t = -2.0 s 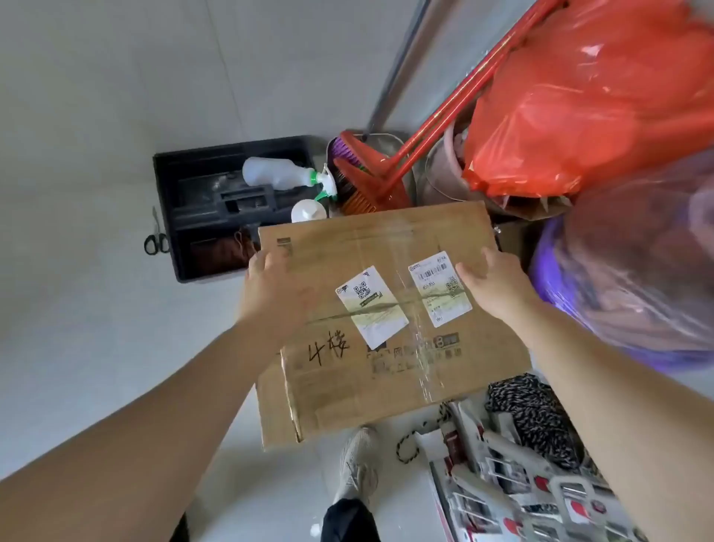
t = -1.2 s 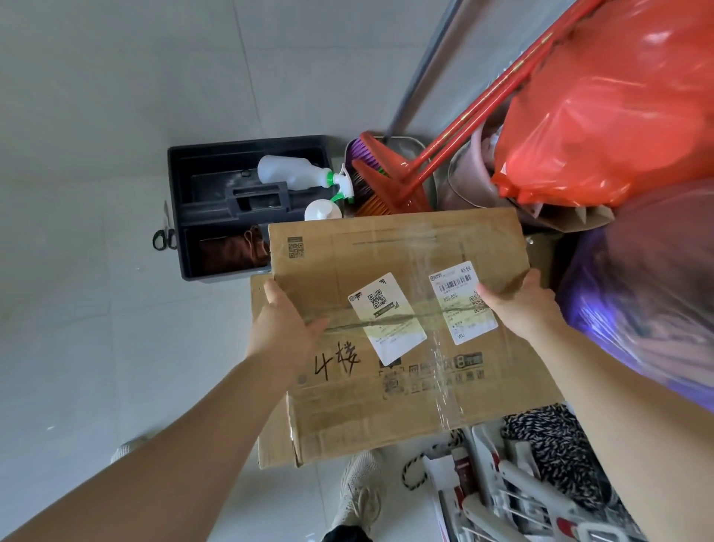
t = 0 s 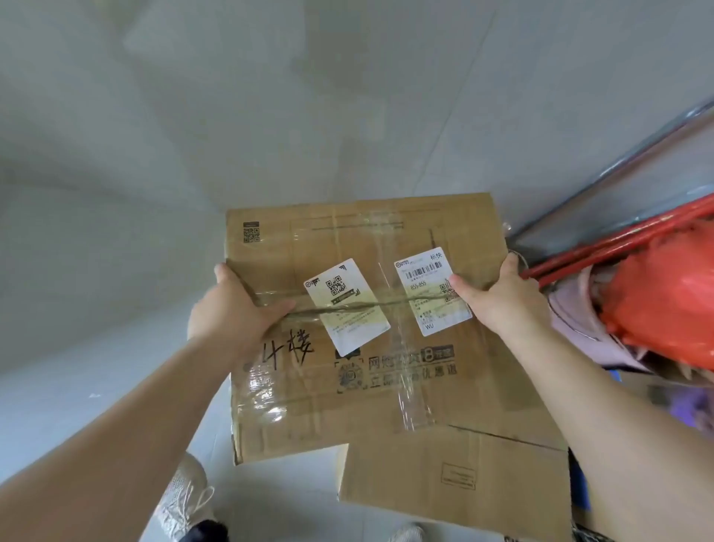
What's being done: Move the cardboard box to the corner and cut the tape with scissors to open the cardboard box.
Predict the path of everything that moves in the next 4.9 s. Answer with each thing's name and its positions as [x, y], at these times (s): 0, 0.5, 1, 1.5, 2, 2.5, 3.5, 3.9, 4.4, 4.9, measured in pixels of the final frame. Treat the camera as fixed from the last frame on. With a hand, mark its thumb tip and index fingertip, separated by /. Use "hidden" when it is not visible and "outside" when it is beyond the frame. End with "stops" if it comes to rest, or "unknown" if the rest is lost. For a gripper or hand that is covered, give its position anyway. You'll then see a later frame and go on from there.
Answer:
taped cardboard box with shipping labels: [380, 316] [139, 268] [42, 292] [97, 329] [107, 343] [82, 351] stops
black-handled scissors: [301, 266] [301, 266] [301, 266] [301, 266] [301, 266] [301, 266] [301, 262] [278, 269] [166, 252] [176, 269]
left hand: [291, 298]/[236, 283] outside outside outside [0, 360]/outside [112, 297]/[103, 278] [165, 281]/[174, 283] [165, 283]/[170, 283] [154, 300]/[153, 308] [140, 309]/[127, 285]
right hand: [449, 274]/[514, 250] [171, 200]/[245, 158] [35, 217]/[107, 170] [93, 283]/[138, 239] [100, 303]/[139, 260] [162, 257]/[186, 263] [296, 272]/[298, 267] [278, 272]/[280, 271] [176, 256]/[171, 262] [173, 281]/[177, 268]

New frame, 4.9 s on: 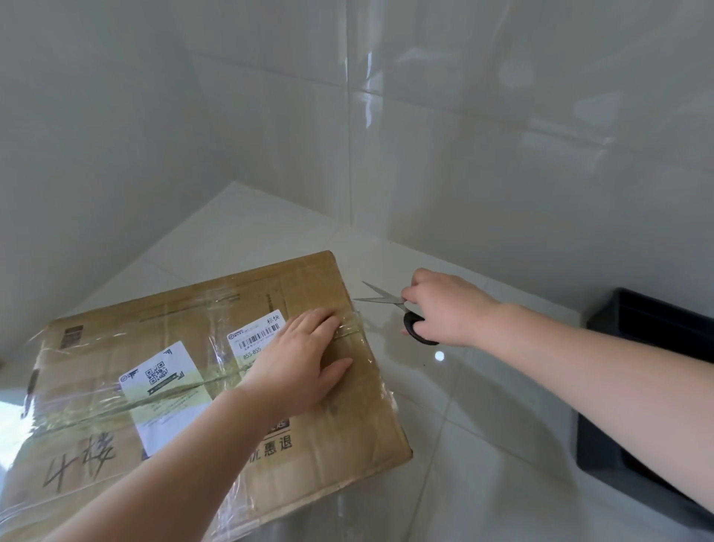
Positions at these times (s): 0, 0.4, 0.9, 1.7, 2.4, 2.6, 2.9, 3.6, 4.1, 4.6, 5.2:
black-handled scissors: [406, 306] [426, 361] [431, 395] [428, 374] [407, 370] [408, 368] [409, 353] [399, 349] [403, 342] [386, 334] [403, 332]
left hand: [353, 355]/[342, 308] [336, 337]/[366, 316] [336, 328]/[354, 301] [332, 326]/[368, 300] [325, 328]/[361, 298] [323, 328]/[361, 298] [326, 325]/[363, 297] [318, 328]/[356, 284] [317, 327]/[355, 281] [314, 323]/[352, 275] [324, 335]/[362, 328]
right hand: [405, 323]/[410, 306] [433, 372]/[438, 372] [444, 400]/[439, 394] [433, 385]/[431, 365] [431, 384]/[428, 383] [428, 378]/[427, 379] [417, 364]/[428, 359] [409, 354]/[418, 355] [409, 353]/[426, 351] [407, 343]/[411, 349] [403, 343]/[414, 335]

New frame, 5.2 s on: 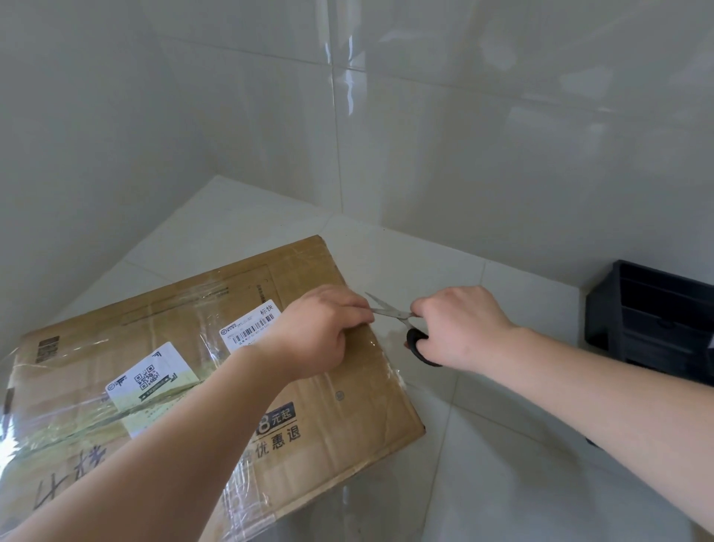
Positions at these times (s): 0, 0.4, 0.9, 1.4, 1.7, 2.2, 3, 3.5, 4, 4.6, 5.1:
black-handled scissors: [408, 318] [451, 386] [471, 418] [461, 405] [463, 408] [461, 402] [438, 389] [430, 377] [393, 320] [380, 308] [369, 299]
left hand: [326, 326]/[366, 317] [342, 338]/[373, 337] [349, 332]/[372, 337] [355, 330]/[375, 336] [355, 329]/[373, 334] [356, 330]/[374, 338] [359, 330]/[375, 341] [354, 336]/[373, 340] [363, 351]/[378, 349] stops
right hand: [409, 329]/[420, 321] [457, 402]/[470, 388] [479, 433]/[495, 422] [475, 425]/[495, 420] [480, 422]/[493, 418] [485, 412]/[487, 410] [453, 399]/[466, 400] [456, 388]/[453, 392] [395, 331]/[408, 325] [398, 316]/[402, 321] [385, 300]/[383, 303]

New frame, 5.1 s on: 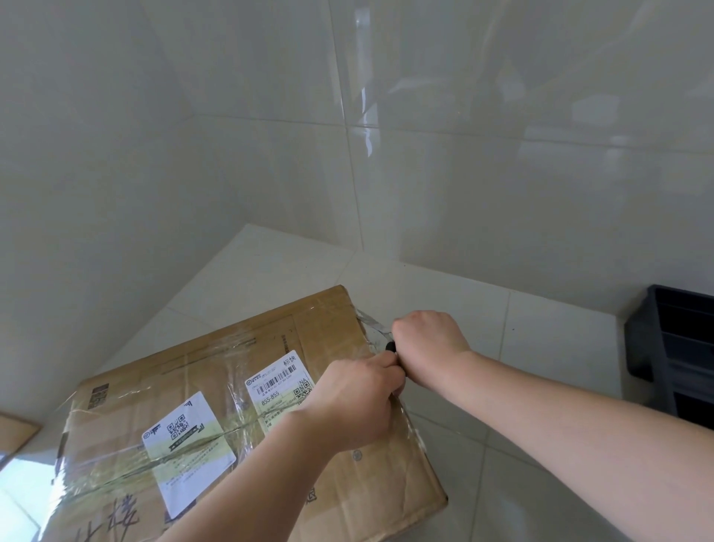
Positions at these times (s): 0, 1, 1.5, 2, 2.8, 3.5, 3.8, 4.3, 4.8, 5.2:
taped cardboard box with shipping labels: [242, 436] [241, 432] [245, 440] [250, 443] [237, 453] stops
black-handled scissors: [389, 338] [378, 318] [379, 320] [355, 332] [425, 357] [420, 349] [417, 343] [415, 342] [398, 345] [391, 353]
left hand: [382, 392]/[397, 391] [376, 388]/[401, 386] [319, 375]/[341, 353] [282, 414]/[276, 379] [350, 406]/[352, 364] [344, 408]/[343, 363] [331, 420]/[318, 362] [319, 424]/[308, 364] stops
right hand: [405, 339]/[404, 341] [393, 317]/[399, 327] [388, 323]/[393, 327] [364, 342]/[369, 343] [426, 385]/[439, 370] [421, 375]/[437, 358] [427, 365]/[430, 352] [423, 365]/[434, 348] [402, 367]/[427, 338] [394, 376]/[417, 354]

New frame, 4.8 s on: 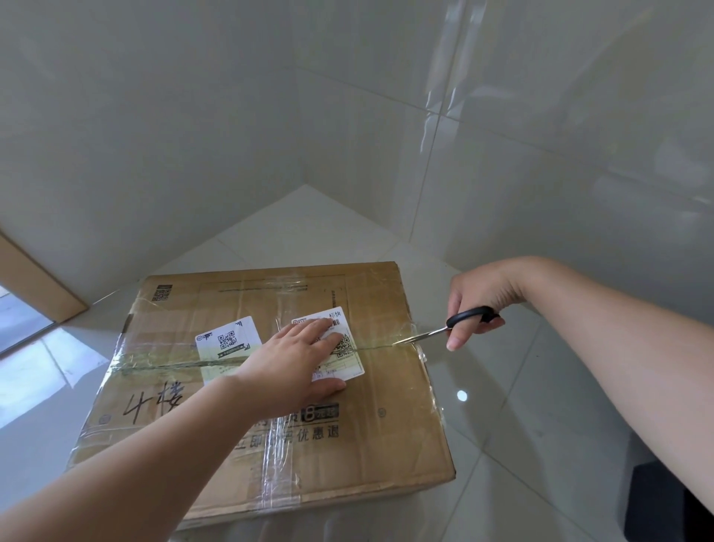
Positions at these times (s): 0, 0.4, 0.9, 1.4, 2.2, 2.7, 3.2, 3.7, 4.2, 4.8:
taped cardboard box with shipping labels: [274, 375] [274, 376] [275, 375] [281, 377] [323, 377] [332, 379] [339, 380] [346, 383] [349, 383] [357, 386]
black-handled scissors: [444, 329] [435, 334] [414, 335] [408, 335] [406, 355] [412, 367] [404, 368] [394, 366] [386, 365] [377, 366]
left hand: [350, 375]/[346, 321] [351, 376]/[348, 322] [326, 374]/[320, 313] [189, 334]/[123, 338] [249, 308]/[191, 290] [265, 310]/[210, 286] [276, 310]/[222, 284] [283, 311]/[231, 285] [287, 311]/[234, 282] [294, 313]/[240, 283]
right hand: [444, 349]/[473, 331] [436, 354]/[457, 343] [411, 352]/[440, 342] [416, 358]/[429, 346] [398, 376]/[427, 366] [402, 386]/[421, 389] [396, 389]/[412, 389] [383, 383]/[405, 388] [374, 382]/[392, 388] [362, 382]/[389, 384]

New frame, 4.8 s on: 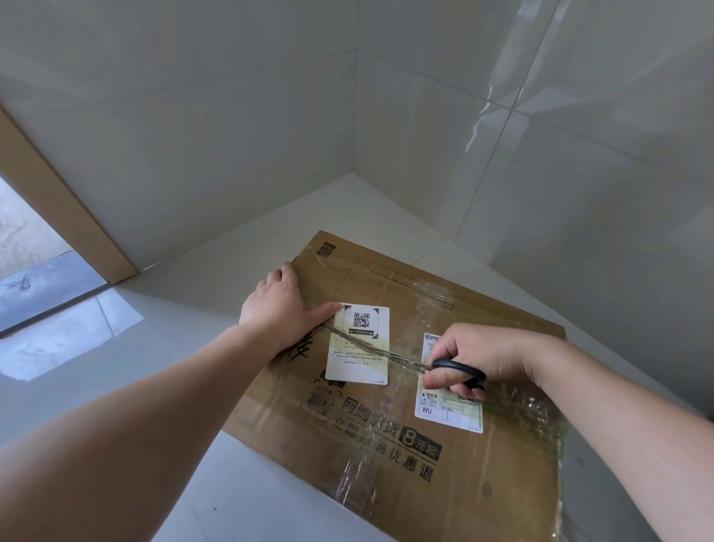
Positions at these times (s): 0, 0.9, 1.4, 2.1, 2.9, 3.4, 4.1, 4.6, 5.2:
black-handled scissors: [430, 368] [401, 366] [384, 361] [366, 352] [346, 342] [337, 340] [319, 332] [346, 333] [318, 326]
left hand: [342, 302]/[289, 265] [323, 301]/[287, 270] [286, 289]/[287, 272] [286, 292]/[284, 270] [277, 296]/[287, 295] [269, 299]/[279, 289] [266, 316]/[281, 293] [264, 319]/[276, 289] [296, 336]/[271, 308]
right hand: [415, 383]/[439, 388] [386, 385]/[410, 387] [370, 378]/[398, 381] [349, 371]/[382, 372] [331, 358]/[362, 360] [322, 354]/[356, 358] [300, 348]/[334, 354] [328, 349]/[358, 359] [301, 340]/[333, 347]

